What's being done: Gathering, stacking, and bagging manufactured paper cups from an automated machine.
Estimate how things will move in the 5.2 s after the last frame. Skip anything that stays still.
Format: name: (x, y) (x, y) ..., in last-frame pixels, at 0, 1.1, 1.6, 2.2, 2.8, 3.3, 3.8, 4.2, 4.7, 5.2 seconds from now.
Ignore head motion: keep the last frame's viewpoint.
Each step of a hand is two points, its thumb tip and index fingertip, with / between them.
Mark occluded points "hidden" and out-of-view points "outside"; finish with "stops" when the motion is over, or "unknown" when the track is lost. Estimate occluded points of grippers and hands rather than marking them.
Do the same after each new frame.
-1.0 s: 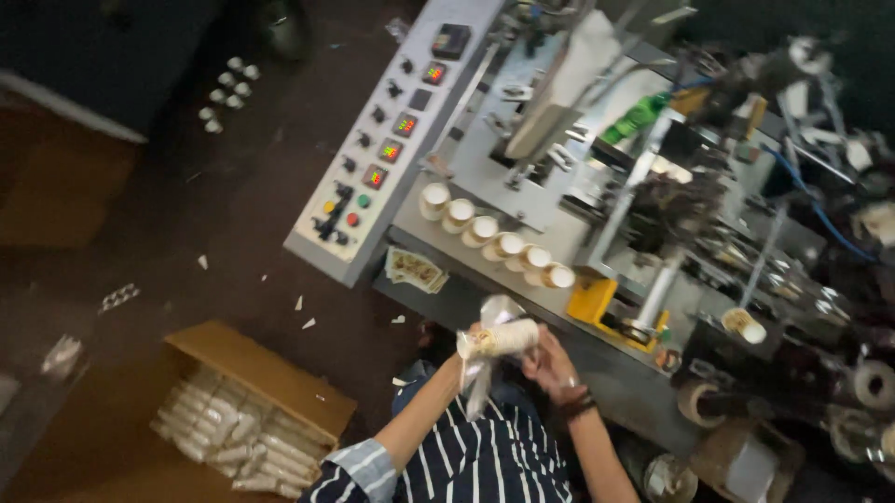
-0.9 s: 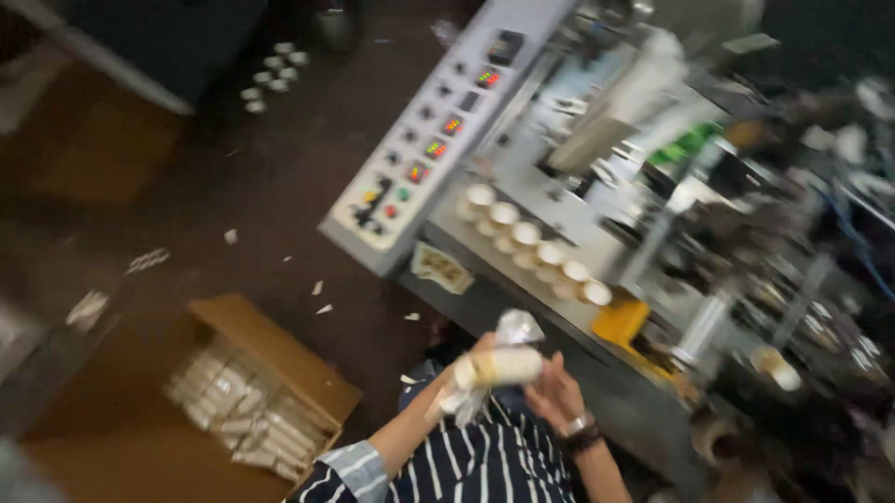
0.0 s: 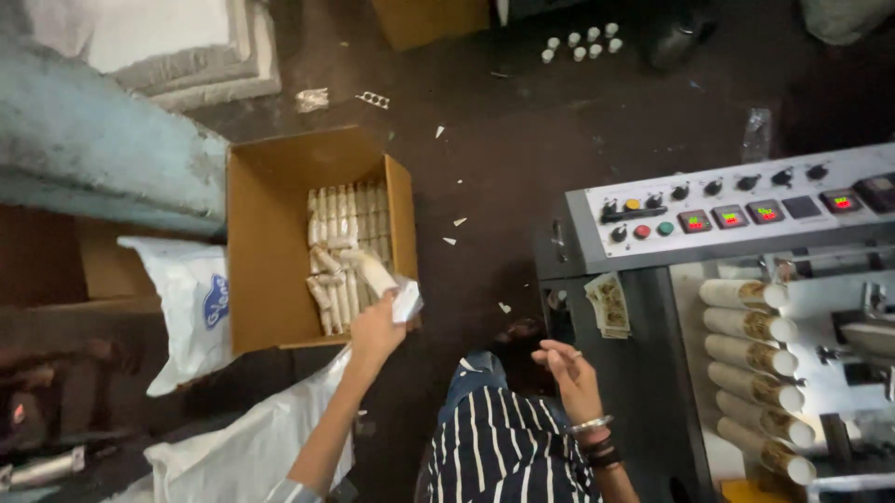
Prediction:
stack of paper cups: (762, 450) (762, 450) (762, 450) (762, 450) (578, 420) (542, 432) hidden hidden hidden hidden
bundle of clear plastic bags: (406, 299) (643, 454) (660, 477) (674, 457) (599, 401) (553, 376) (420, 288) (553, 397) (587, 449) (628, 433)
clear plastic bag: hidden outside outside outside (578, 420) (543, 428) hidden hidden hidden hidden
left hand: (410, 324)/(404, 300) (641, 477)/(643, 486) outside (708, 488)/(704, 479) (606, 413)/(612, 419) (568, 404)/(571, 396) (429, 311)/(409, 277) (564, 411)/(570, 377) (578, 468)/(584, 460) (624, 477)/(620, 459)
right hand: (552, 353)/(544, 342) outside outside outside/(747, 501) (647, 444)/(618, 423) (593, 397)/(595, 381) (564, 356)/(550, 346) (610, 399)/(606, 394) (634, 476)/(632, 470) outside

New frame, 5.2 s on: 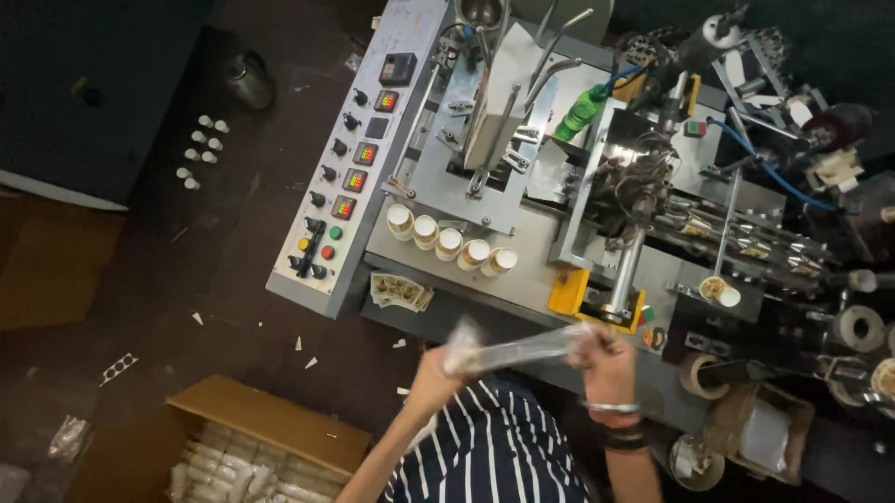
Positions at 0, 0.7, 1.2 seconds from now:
bundle of clear plastic bags: (461, 344) (474, 329) (410, 400)
clear plastic bag: (524, 349) (498, 354) (500, 325)
left hand: (485, 373)/(482, 361) (508, 353)/(510, 353) (508, 379)/(504, 373)
right hand: (585, 333)/(582, 333) (543, 328)/(530, 332) (502, 338)/(497, 334)

